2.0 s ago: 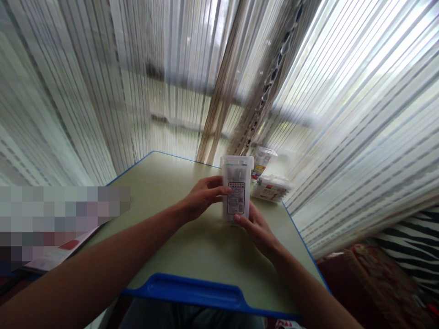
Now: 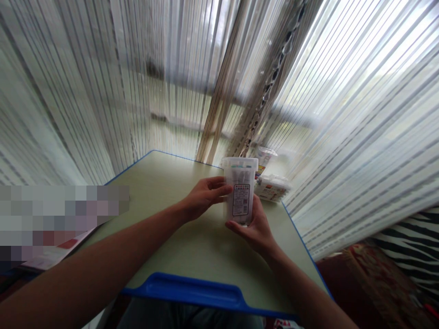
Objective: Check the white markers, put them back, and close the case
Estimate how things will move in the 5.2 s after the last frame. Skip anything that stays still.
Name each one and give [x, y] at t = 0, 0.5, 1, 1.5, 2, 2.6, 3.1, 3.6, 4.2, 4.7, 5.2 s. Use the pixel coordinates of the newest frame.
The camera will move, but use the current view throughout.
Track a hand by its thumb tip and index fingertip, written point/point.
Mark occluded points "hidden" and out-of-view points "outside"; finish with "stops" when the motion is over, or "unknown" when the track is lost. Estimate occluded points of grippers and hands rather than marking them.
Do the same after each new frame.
translucent plastic marker case: [240, 191] [240, 192] [232, 199] [229, 195] [237, 192] [240, 192] [232, 189] [242, 188] [247, 206] [247, 204] [243, 188]
left hand: [235, 189]/[237, 183] [231, 182]/[237, 182] [230, 189]/[238, 189] [233, 186]/[234, 185] [235, 192]/[235, 182] [234, 191]/[239, 187] [237, 195]/[233, 184] [240, 207]/[237, 186] [243, 222]/[241, 191] [242, 222]/[242, 191] [241, 200]/[239, 192]
right hand: [228, 222]/[241, 192] [228, 221]/[241, 194] [234, 232]/[233, 201] [227, 221]/[230, 199] [237, 215]/[232, 198] [248, 213]/[235, 203] [241, 208]/[237, 195] [237, 211]/[240, 196] [238, 219]/[243, 195] [238, 217]/[242, 196] [253, 202]/[241, 201]

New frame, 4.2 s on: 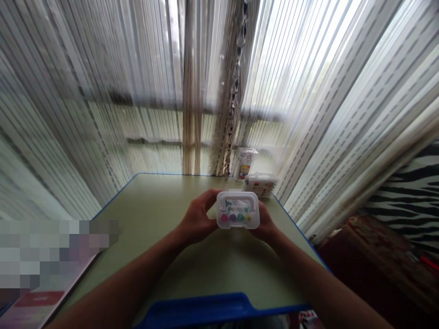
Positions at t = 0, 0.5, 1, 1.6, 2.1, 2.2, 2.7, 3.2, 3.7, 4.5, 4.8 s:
translucent plastic marker case: [237, 210] [237, 208] [230, 193] [212, 180] [208, 176] [208, 177] [208, 176] [209, 177] [208, 177] [209, 181] [221, 189]
left hand: [235, 227]/[229, 197] [234, 228]/[229, 197] [230, 206]/[228, 198] [204, 181]/[213, 182] [196, 173]/[207, 175] [196, 173]/[208, 176] [197, 173]/[208, 175] [196, 173]/[208, 174] [197, 174]/[208, 176] [198, 179]/[208, 179] [210, 187]/[219, 188]
right hand: [232, 225]/[232, 199] [231, 223]/[232, 201] [241, 205]/[231, 206] [235, 210]/[229, 209] [235, 209]/[229, 213] [235, 208]/[230, 214] [235, 209]/[230, 216] [235, 209]/[231, 218] [236, 209]/[230, 218] [240, 205]/[233, 219] [243, 202]/[238, 216]

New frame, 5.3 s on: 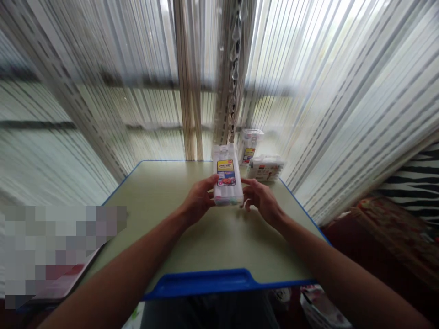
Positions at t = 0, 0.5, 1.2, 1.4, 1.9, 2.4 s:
translucent plastic marker case: [226, 175] [240, 180] [252, 166] [269, 151] [307, 87] [292, 114]
left hand: [220, 175]/[227, 178] [240, 180]/[238, 181] [256, 176]/[245, 160] [274, 160]/[260, 146] [305, 92]/[302, 36] [294, 116]/[288, 86]
right hand: [251, 179]/[237, 181] [250, 183]/[242, 174] [263, 169]/[254, 160] [284, 152]/[273, 136] [319, 91]/[333, 38] [302, 114]/[304, 86]

